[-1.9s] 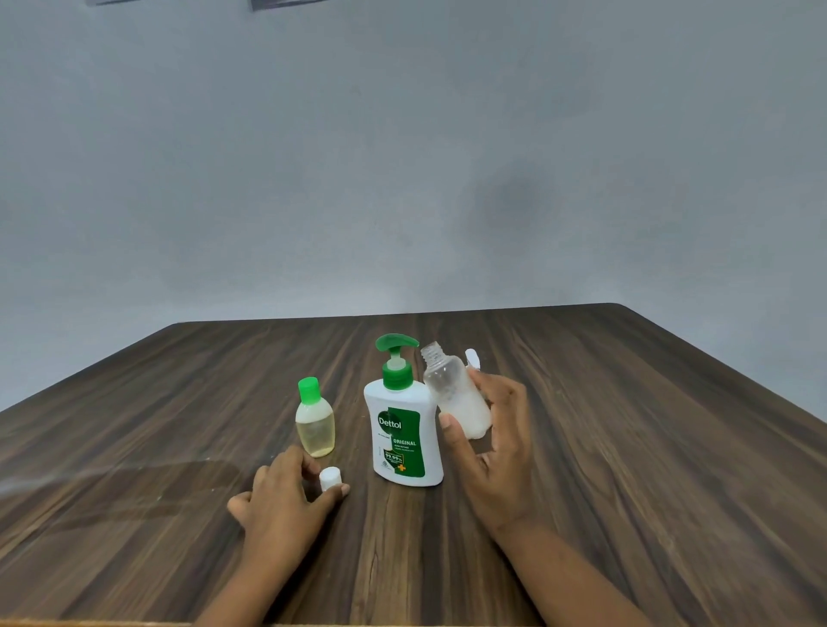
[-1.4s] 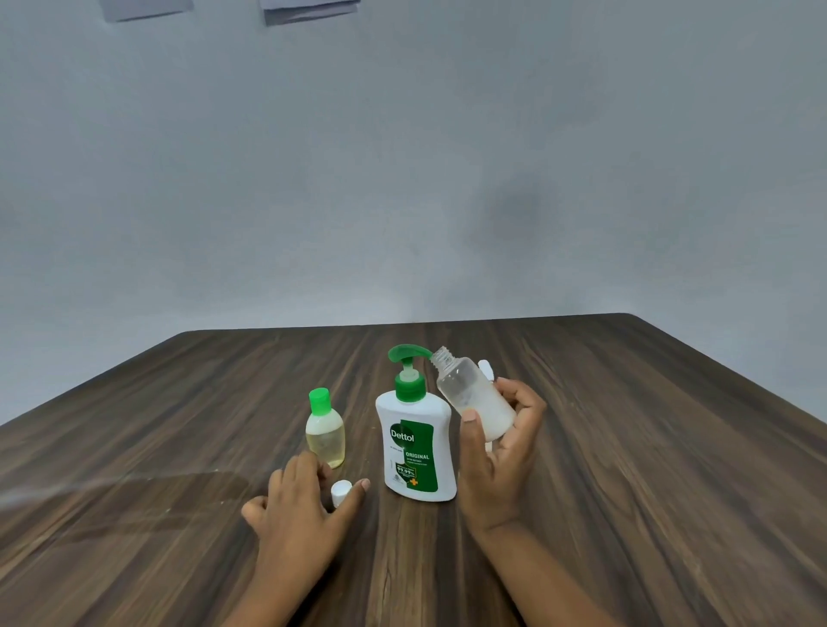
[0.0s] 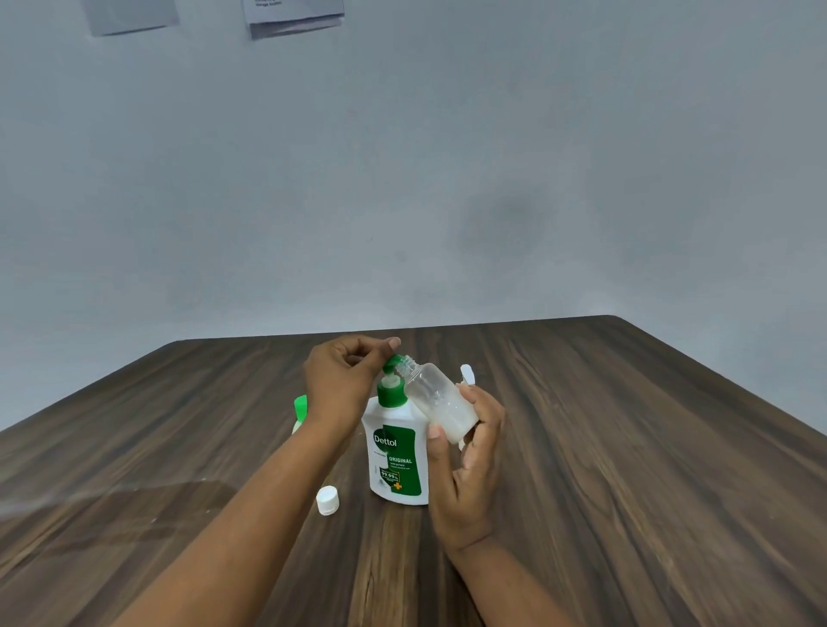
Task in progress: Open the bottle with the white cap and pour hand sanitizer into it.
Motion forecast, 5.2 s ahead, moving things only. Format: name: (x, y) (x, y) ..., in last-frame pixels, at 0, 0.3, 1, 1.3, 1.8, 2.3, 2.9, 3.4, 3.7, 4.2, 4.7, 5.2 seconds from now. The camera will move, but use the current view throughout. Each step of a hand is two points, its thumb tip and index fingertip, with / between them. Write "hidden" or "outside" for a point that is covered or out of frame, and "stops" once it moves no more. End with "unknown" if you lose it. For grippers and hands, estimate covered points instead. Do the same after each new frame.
left hand: (397, 339)/(396, 351) (404, 344)/(398, 360) (402, 335)/(399, 344) (410, 348)/(402, 359) (404, 331)/(393, 350) (408, 350)/(395, 366) (410, 343)/(393, 349) (407, 341)/(381, 354) (405, 347)/(379, 359) (410, 340)/(380, 348) (405, 341)/(377, 354) (407, 350)/(378, 361)
right hand: (436, 420)/(461, 384) (439, 427)/(460, 388) (425, 430)/(451, 392) (436, 427)/(463, 392) (426, 428)/(457, 391) (439, 424)/(461, 391) (423, 434)/(457, 395) (425, 429)/(455, 395) (427, 428)/(458, 395) (419, 431)/(451, 399) stops

